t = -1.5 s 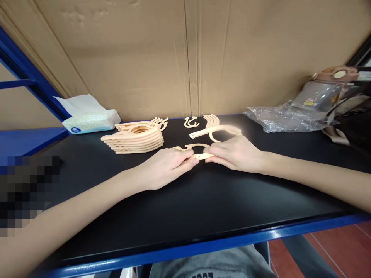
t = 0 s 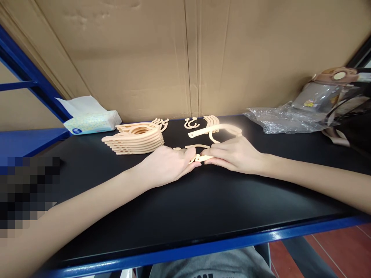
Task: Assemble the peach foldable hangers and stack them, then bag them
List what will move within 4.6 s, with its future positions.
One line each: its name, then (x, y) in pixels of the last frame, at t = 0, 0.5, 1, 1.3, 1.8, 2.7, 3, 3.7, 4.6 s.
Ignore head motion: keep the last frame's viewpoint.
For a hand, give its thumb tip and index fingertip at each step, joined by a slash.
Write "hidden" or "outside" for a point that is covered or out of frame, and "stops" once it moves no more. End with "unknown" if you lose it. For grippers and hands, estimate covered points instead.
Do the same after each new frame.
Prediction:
small peach hanger clip: (192, 160) (192, 161) (191, 162) (190, 163) (190, 164) (199, 165) (195, 167) (191, 158) (194, 163)
left hand: (197, 163)/(188, 156) (198, 163)/(185, 157) (197, 163)/(184, 159) (196, 162)/(185, 159) (194, 166)/(184, 166) (198, 165)/(188, 167) (197, 170)/(187, 172) (199, 161)/(192, 166) (197, 167)/(187, 168)
right hand: (209, 160)/(203, 155) (207, 162)/(202, 160) (207, 161)/(202, 157) (206, 162)/(201, 159) (206, 164)/(200, 161) (202, 168)/(207, 165) (204, 171)/(208, 169) (205, 165)/(208, 158) (207, 166)/(212, 166)

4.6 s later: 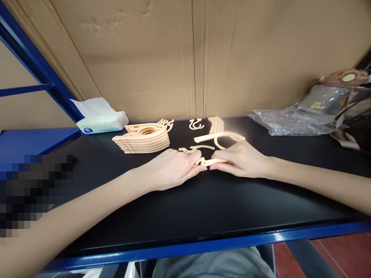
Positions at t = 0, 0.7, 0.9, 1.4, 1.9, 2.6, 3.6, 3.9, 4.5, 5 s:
peach foldable hanger: (228, 140) (227, 142) (227, 143) (227, 142) (226, 145) (222, 142) (230, 149) (228, 148) (224, 151) (216, 158)
small peach hanger clip: (199, 162) (199, 162) (200, 164) (199, 165) (199, 165) hidden (195, 141) (204, 141) (220, 158) (203, 159)
left hand: (203, 167)/(193, 167) (202, 168)/(191, 166) (202, 168)/(191, 166) (202, 169)/(191, 167) (203, 168)/(192, 166) (203, 167)/(196, 167) (199, 169)/(208, 170) (195, 157)/(203, 163) (204, 173)/(211, 171) (199, 164)/(207, 158)
right hand: (213, 166)/(217, 166) (212, 167)/(216, 167) (212, 168)/(217, 168) (211, 167)/(216, 168) (210, 168)/(215, 170) (216, 157)/(212, 152) (222, 135)/(224, 134) (226, 131)/(223, 133) (221, 134)/(218, 136) (217, 152)/(218, 153)

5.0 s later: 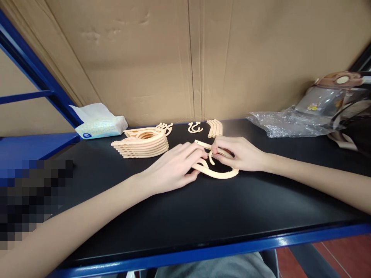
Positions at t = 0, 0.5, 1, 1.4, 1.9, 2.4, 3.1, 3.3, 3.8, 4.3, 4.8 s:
peach foldable hanger: (214, 162) (205, 169) (196, 173) (196, 170) (193, 167) (193, 170) (191, 165) (191, 167) (193, 170) (195, 158) (194, 157)
small peach hanger clip: (202, 163) (195, 156) (194, 155) (194, 152) hidden hidden hidden hidden hidden hidden hidden
small peach hanger clip: (194, 152) (194, 152) (194, 152) (194, 152) (207, 153) (211, 155) (225, 151) (226, 155) (220, 153) (218, 156) (224, 155)
left hand: (198, 168)/(206, 162) (185, 156)/(186, 155) (199, 157)/(195, 149) (192, 161)/(197, 150) (192, 157)/(197, 154) (192, 157)/(195, 160) (197, 160)/(200, 151) (198, 163)/(199, 153) (208, 189)/(214, 159) (205, 167)/(201, 171) (204, 165)/(200, 170)
right hand: (215, 156)/(217, 157) (216, 161)/(206, 163) (212, 173)/(207, 168) (212, 189)/(212, 171) (214, 155)/(221, 158) (215, 160)/(224, 158) (228, 158)/(231, 156) (228, 160)/(228, 161) (222, 155)/(224, 160) (220, 155)/(229, 165) (218, 162)/(231, 165)

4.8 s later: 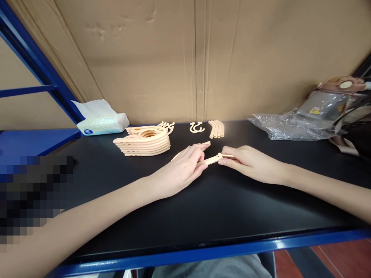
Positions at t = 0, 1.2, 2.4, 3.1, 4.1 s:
peach foldable hanger: (196, 157) (198, 160) (199, 163) (201, 164) (216, 175)
small peach hanger clip: (227, 156) (228, 163) (211, 161) (220, 172) (219, 162)
left hand: (206, 165)/(202, 170) (208, 169)/(206, 176) (198, 159)/(194, 151) (201, 161)/(197, 149) (197, 169)/(208, 151)
right hand: (220, 162)/(233, 166) (224, 165)/(231, 163) (228, 172)/(220, 180) (229, 180)/(217, 178) (223, 162)/(222, 163)

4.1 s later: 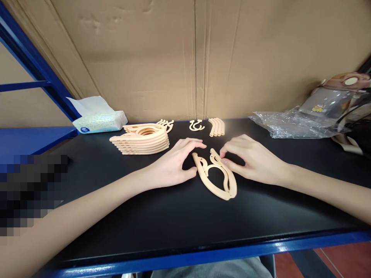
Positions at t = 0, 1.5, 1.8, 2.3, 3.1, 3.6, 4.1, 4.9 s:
peach foldable hanger: (216, 175) (211, 159) (209, 157) (139, 124) (141, 128) stops
small peach hanger clip: (203, 164) (195, 163) (192, 163) hidden hidden hidden hidden hidden
left hand: (196, 168)/(208, 150) (206, 176)/(212, 145) (199, 172)/(212, 140) (135, 131)/(142, 114) (140, 136)/(146, 118) (136, 140)/(146, 117) (136, 139)/(145, 118) (203, 174)/(210, 157)
right hand: (223, 161)/(223, 162) (224, 157)/(228, 165) (225, 152)/(228, 163) (222, 152)/(221, 159) (222, 155)/(223, 161) (223, 156)/(222, 162) (222, 156)/(222, 162) (222, 158)/(226, 162)

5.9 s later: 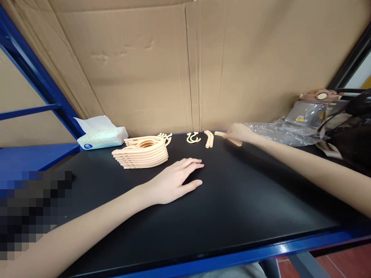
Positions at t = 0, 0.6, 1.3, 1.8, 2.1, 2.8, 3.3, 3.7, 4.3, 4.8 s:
pair of peach hanger arms: (228, 137) (208, 174) (206, 175) (206, 174) (205, 174) (205, 173) (205, 172) (205, 173) (211, 176) (211, 176)
pair of small peach hanger clips: hidden hidden hidden hidden hidden (156, 137) (156, 136) (155, 127) (219, 138) (207, 152)
left hand: (202, 182)/(206, 168) (203, 173)/(199, 165) (198, 179)/(196, 177) (148, 100)/(145, 107) (156, 133)/(149, 136) (164, 137)/(163, 139) (166, 132)/(166, 133) (172, 114)/(171, 112) (218, 140)/(221, 141) (204, 157)/(210, 151)
right hand: (224, 138)/(229, 140) (212, 176)/(209, 174) (207, 178)/(207, 175) (206, 178)/(205, 175) (205, 178)/(204, 175) (205, 178)/(204, 175) (206, 178)/(204, 175) (206, 177)/(204, 175) (219, 142)/(217, 137) (210, 154)/(211, 149)

